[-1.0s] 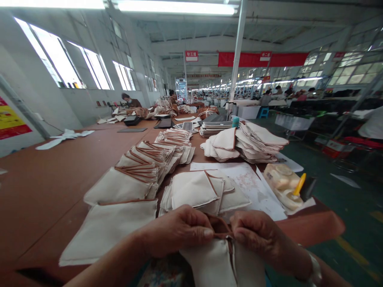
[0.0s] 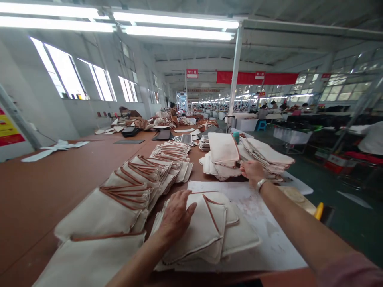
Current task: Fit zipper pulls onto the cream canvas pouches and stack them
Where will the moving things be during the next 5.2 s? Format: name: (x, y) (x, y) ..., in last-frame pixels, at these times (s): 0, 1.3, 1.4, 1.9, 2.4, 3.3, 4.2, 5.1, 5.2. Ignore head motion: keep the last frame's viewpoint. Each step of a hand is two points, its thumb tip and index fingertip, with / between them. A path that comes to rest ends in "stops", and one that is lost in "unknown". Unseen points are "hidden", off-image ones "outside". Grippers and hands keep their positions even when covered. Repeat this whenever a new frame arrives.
cream canvas pouch with brown zipper: (194, 227) outside outside outside outside outside outside outside outside
left hand: (193, 203)/(192, 193) (165, 235)/(187, 213) (183, 260)/(193, 221) outside outside outside outside outside outside

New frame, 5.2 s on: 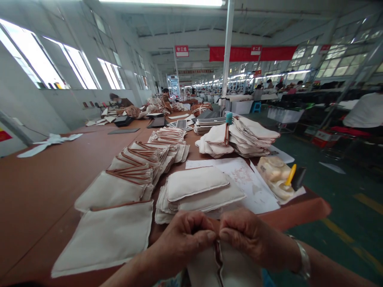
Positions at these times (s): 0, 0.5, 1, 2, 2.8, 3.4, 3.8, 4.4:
cream canvas pouch with brown zipper: (223, 263) (223, 258) (220, 261) (208, 258) (214, 253) (216, 250) (215, 255) (214, 253)
left hand: (219, 239)/(213, 246) (210, 250)/(214, 239) (215, 243)/(215, 242) (183, 256)/(189, 237) (211, 233)/(213, 240) (211, 233)/(215, 238) (213, 236)/(217, 245) (215, 238)/(212, 246)
right hand: (221, 236)/(234, 249) (221, 231)/(230, 243) (218, 240)/(226, 246) (237, 240)/(246, 245) (221, 231)/(222, 243) (228, 224)/(223, 227) (229, 235)/(219, 240) (233, 223)/(232, 228)

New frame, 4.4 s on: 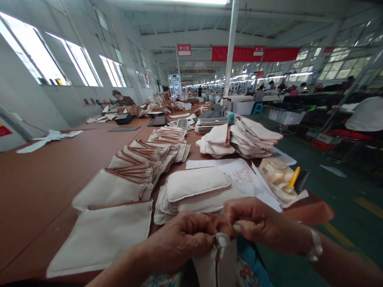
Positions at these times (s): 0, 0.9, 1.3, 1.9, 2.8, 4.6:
cream canvas pouch with brown zipper: (217, 261) (220, 257) (220, 259) (222, 264) outside (214, 120)
left hand: (218, 245)/(215, 253) (210, 238)/(209, 246) (209, 237)/(209, 244) (211, 243)/(215, 248) (225, 260)/(219, 271) (195, 188)/(195, 177)
right hand: (237, 229)/(237, 234) (222, 221)/(225, 232) (215, 233)/(224, 241) (220, 236)/(226, 243) (237, 276)/(228, 272) (225, 132)/(225, 133)

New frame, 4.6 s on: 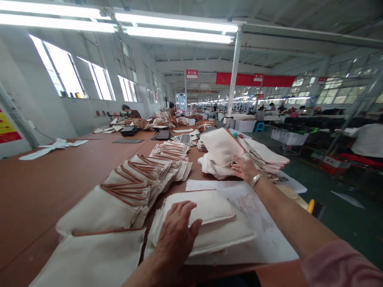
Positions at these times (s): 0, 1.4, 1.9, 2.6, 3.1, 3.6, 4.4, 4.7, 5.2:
cream canvas pouch with brown zipper: (221, 147) (223, 157) stops
cream canvas pouch with brown zipper: (200, 208) outside outside outside outside outside outside outside outside
left hand: (197, 222)/(198, 208) outside/(217, 275) outside outside/(190, 281) outside outside outside outside outside

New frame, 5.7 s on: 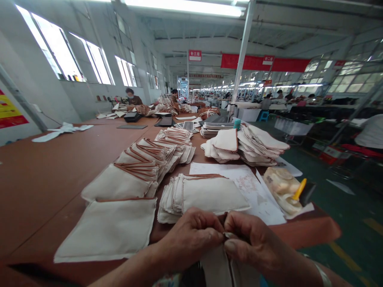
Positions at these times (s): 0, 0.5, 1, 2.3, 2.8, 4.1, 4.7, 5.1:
cream canvas pouch with brown zipper: (227, 268) (225, 271) (223, 281) (229, 271) (234, 271) (243, 274) (237, 270) (248, 271)
left hand: (219, 243)/(224, 250) (223, 253)/(224, 261) (235, 255)/(224, 265) (222, 247)/(225, 255) (216, 249)/(221, 247) (218, 252)/(225, 256) (227, 236)/(214, 247) (228, 278)/(207, 273)
right hand: (228, 242)/(236, 248) (228, 244)/(231, 255) (243, 264)/(231, 263) (240, 259)/(243, 262) (237, 250)/(235, 253) (236, 254)/(237, 260) (241, 246)/(247, 253) (250, 259)/(241, 240)

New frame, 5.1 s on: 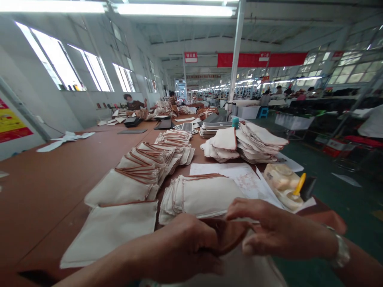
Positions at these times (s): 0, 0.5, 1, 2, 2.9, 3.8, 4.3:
cream canvas pouch with brown zipper: (239, 267) (214, 269) (201, 252) (208, 245) (216, 251) (219, 250) (219, 257)
left hand: (220, 275)/(200, 271) outside/(185, 280) (179, 243)/(182, 235) (211, 226)/(211, 228) (208, 228)/(210, 237) (218, 227)/(213, 236) (225, 242)/(212, 243)
right hand: (242, 256)/(234, 238) (207, 283)/(205, 246) (221, 231)/(224, 236) (217, 225)/(215, 227) (213, 228)/(217, 231) (222, 228)/(224, 229) (222, 231)/(222, 233)

